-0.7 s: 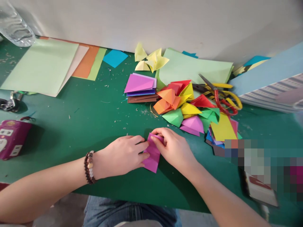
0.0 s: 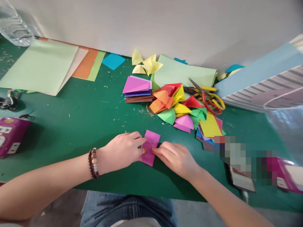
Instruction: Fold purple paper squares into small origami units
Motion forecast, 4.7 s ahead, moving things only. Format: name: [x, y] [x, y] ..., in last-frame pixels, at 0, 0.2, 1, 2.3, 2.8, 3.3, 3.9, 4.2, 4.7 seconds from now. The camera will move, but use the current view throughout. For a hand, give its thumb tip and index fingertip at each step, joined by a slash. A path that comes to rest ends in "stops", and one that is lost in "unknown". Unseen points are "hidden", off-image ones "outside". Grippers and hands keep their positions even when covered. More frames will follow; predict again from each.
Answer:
purple origami paper square: [149, 148] [149, 148] [149, 148] [148, 147] [150, 145] [150, 145] [151, 144] stops
left hand: [142, 158]/[140, 152] [142, 157]/[142, 152] [143, 157]/[144, 152] [143, 156]/[144, 151] [141, 156]/[146, 149] [142, 156]/[146, 149] [147, 158]/[147, 148] stops
right hand: [156, 152]/[153, 153] [156, 157]/[152, 158] [159, 157]/[158, 159] [155, 143]/[157, 135] [155, 143]/[159, 133] [158, 132]/[158, 134] [156, 127]/[156, 129] [163, 139]/[161, 137] [161, 138]/[161, 140]

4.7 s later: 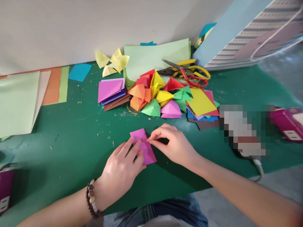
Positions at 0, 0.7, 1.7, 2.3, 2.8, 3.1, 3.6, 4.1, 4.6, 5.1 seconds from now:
purple origami paper square: [143, 147] [143, 148] [143, 147] [143, 148] [143, 147] [143, 148] [141, 149] [135, 137] [137, 141] [133, 139]
left hand: [143, 164]/[142, 154] [143, 164]/[142, 155] [143, 164]/[142, 155] [143, 163]/[142, 155] [143, 165]/[141, 156] [143, 164]/[141, 156] [144, 163]/[144, 148] [120, 146]/[124, 128] [127, 149]/[131, 149] [123, 144]/[128, 136]
right hand: [151, 139]/[151, 141] [145, 126]/[145, 126] [153, 152]/[155, 152] [158, 163]/[159, 164] [152, 141]/[151, 143] [146, 128]/[147, 130] [156, 157]/[149, 149] [141, 147]/[135, 138] [152, 125]/[149, 123] [155, 142]/[144, 142]

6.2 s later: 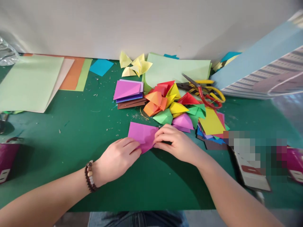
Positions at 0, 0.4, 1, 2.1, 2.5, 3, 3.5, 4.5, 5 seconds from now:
purple origami paper square: [143, 137] [142, 137] [142, 137] [142, 137] [142, 136] [143, 137] [144, 137] [135, 141] [135, 140]
left hand: [138, 153]/[141, 152] [137, 157]/[139, 156] [138, 157]/[141, 156] [140, 157]/[148, 150] [140, 156]/[147, 151] [139, 154]/[146, 150] [139, 152]/[140, 152] [142, 165]/[142, 157] [143, 165]/[144, 154]
right hand: [153, 145]/[153, 146] [152, 145]/[153, 147] [149, 143]/[155, 146] [148, 140]/[155, 144] [148, 140]/[154, 144] [148, 140]/[154, 144] [149, 148]/[152, 153] [157, 158]/[155, 157] [154, 149]/[150, 149]

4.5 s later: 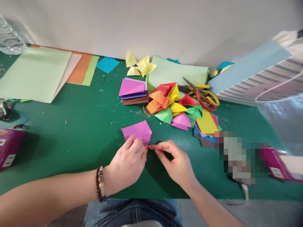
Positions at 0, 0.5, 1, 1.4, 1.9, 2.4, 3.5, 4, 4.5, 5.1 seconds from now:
purple origami paper square: [138, 135] [138, 134] [138, 134] [137, 135] [138, 134] [138, 135] [146, 128] [143, 133] [142, 131] [144, 130]
left hand: [145, 156]/[145, 149] [145, 156]/[146, 147] [146, 157]/[145, 148] [146, 155]/[146, 146] [143, 151]/[143, 151] [146, 156]/[142, 150] [137, 146]/[142, 141] [141, 159]/[143, 149] unknown
right hand: [158, 150]/[156, 150] [156, 143]/[152, 143] [160, 134]/[158, 134] [151, 133]/[150, 135] [147, 152]/[150, 156] [159, 131]/[156, 130] [155, 142]/[151, 141] [149, 138]/[151, 140] [146, 134]/[150, 137] [149, 133]/[154, 139]

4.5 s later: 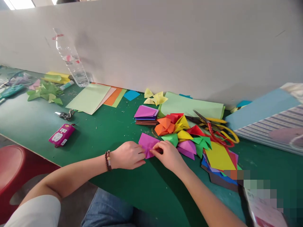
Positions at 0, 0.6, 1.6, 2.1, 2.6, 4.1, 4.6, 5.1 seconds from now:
right hand: [151, 148]/[154, 152] [154, 148]/[157, 154] [152, 148]/[156, 153] [153, 149]/[156, 153] [151, 152]/[156, 158] [154, 158]/[156, 160] [157, 155]/[158, 156] [159, 149]/[159, 150]

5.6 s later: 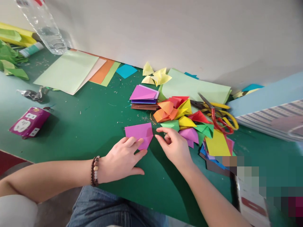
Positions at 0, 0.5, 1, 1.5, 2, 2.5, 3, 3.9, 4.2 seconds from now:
purple origami paper square: [140, 136] [140, 136] [140, 136] [140, 136] [141, 136] [147, 134] [154, 142] [152, 139] [151, 138]
left hand: [144, 175]/[145, 151] [143, 174]/[147, 141] [143, 174]/[147, 141] [143, 173]/[145, 143] [144, 172]/[143, 149] [139, 148]/[145, 147] [138, 148]/[144, 148] [142, 160]/[148, 150] [143, 163]/[150, 151]
right hand: [158, 135]/[157, 133] [151, 141]/[153, 145] [150, 143]/[152, 146] [149, 151]/[151, 154] [153, 141]/[153, 142] [164, 136]/[155, 130] [159, 155]/[153, 157] [153, 142]/[159, 147] [154, 142]/[159, 147]

